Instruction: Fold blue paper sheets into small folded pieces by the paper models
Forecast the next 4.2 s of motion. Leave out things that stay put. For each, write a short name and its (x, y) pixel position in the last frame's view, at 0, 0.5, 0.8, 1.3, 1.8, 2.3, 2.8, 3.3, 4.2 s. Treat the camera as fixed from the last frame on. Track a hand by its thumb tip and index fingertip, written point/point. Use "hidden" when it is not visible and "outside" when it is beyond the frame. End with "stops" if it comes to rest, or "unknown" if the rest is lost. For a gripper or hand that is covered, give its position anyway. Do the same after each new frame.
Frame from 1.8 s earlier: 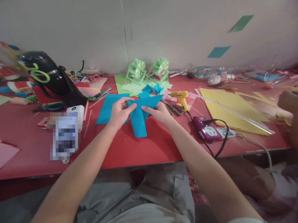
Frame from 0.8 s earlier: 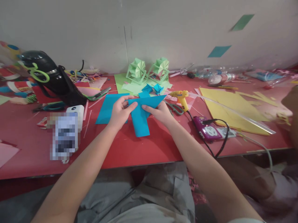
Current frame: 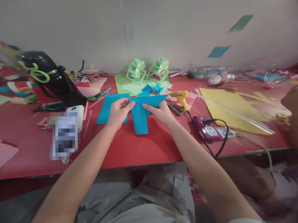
left hand: (137, 101)/(133, 103) (137, 103)/(134, 103) (138, 103)/(133, 104) (140, 103)/(134, 103) (133, 102)/(133, 100) (134, 102)/(133, 101) (133, 100)/(131, 99) (133, 98)/(130, 103) (140, 105)/(138, 108)
right hand: (144, 105)/(144, 104) (141, 106)/(142, 104) (142, 106)/(142, 105) (143, 107)/(143, 110) (145, 104)/(146, 109) (145, 104)/(147, 110) (145, 105)/(144, 102) (143, 106)/(143, 102) (147, 100)/(150, 103)

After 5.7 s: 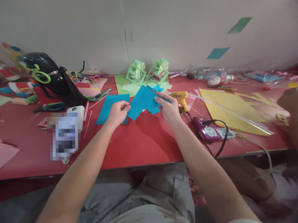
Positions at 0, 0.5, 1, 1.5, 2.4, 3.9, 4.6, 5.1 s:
blue paper sheet with diagonal fold: (142, 100) (141, 112) (142, 123) (143, 124) (137, 124) (140, 120) (141, 105) (147, 128)
left hand: (134, 106)/(132, 107) (126, 107)/(127, 108) (136, 113)/(136, 117) (138, 114)/(138, 117) (133, 114)/(133, 116) (129, 112)/(130, 115) (122, 98)/(121, 94) (139, 113)/(138, 116)
right hand: (155, 97)/(156, 93) (151, 100)/(148, 101) (142, 113)/(145, 115) (142, 113)/(142, 115) (145, 115)/(144, 117) (146, 110)/(144, 113) (151, 100)/(150, 100) (144, 114)/(143, 117)

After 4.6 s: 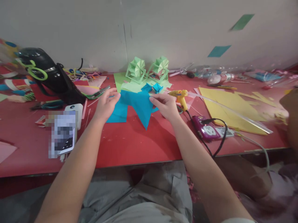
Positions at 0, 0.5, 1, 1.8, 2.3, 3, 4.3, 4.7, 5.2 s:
blue paper sheet with diagonal fold: (140, 103) (145, 126) (134, 121) (138, 124) (142, 112) (138, 111) (135, 124) stops
left hand: (120, 96)/(120, 92) (137, 111)/(136, 114) (125, 106)/(125, 109) (134, 110)/(136, 112) (121, 106)/(121, 107) unknown
right hand: (150, 98)/(149, 99) (142, 113)/(142, 115) (147, 114)/(147, 117) (140, 114)/(139, 117) (147, 105)/(147, 109) (141, 103)/(141, 105) (147, 105)/(146, 101) (149, 107)/(147, 103) (149, 109)/(146, 105)

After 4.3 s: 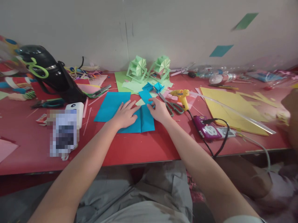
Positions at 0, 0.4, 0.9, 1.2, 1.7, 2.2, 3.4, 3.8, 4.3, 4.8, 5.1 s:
right hand: (148, 105)/(148, 100) (150, 107)/(148, 103) (150, 108)/(148, 105) (148, 105)/(149, 103) (150, 108)/(148, 104) (149, 109)/(148, 106) stops

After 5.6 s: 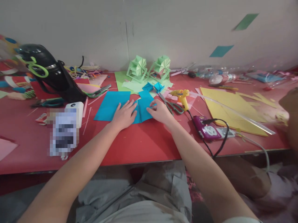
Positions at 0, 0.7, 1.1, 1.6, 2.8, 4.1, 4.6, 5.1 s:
blue paper sheet with diagonal fold: (135, 118) (134, 117) (134, 117) (134, 117) (136, 108) (140, 118) (141, 113) (139, 106)
narrow blue paper strip: (146, 110) (146, 110) (145, 110) (147, 110) (152, 96) stops
right hand: (147, 108)/(150, 107) (148, 110)/(150, 108) (148, 115)/(152, 112) (146, 116)/(152, 113) (137, 108)/(139, 113) (141, 107)/(148, 112) (144, 106)/(147, 107) (146, 101)/(147, 103)

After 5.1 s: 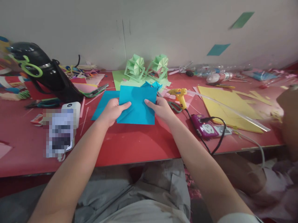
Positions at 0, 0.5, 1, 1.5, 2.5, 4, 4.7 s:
blue paper sheet with diagonal fold: (137, 105) (138, 107) (139, 121) (139, 110) (141, 112) (141, 116) (141, 117)
left hand: (134, 101)/(134, 100) (131, 106)/(134, 99) (137, 109)/(135, 112) (140, 108)/(137, 103) (140, 102)/(138, 103) stops
right hand: (144, 101)/(145, 103) (147, 102)/(148, 100) (146, 108)/(144, 107) (148, 93)/(144, 101) (141, 101)/(146, 107) (140, 102)/(151, 109) (143, 99)/(148, 108)

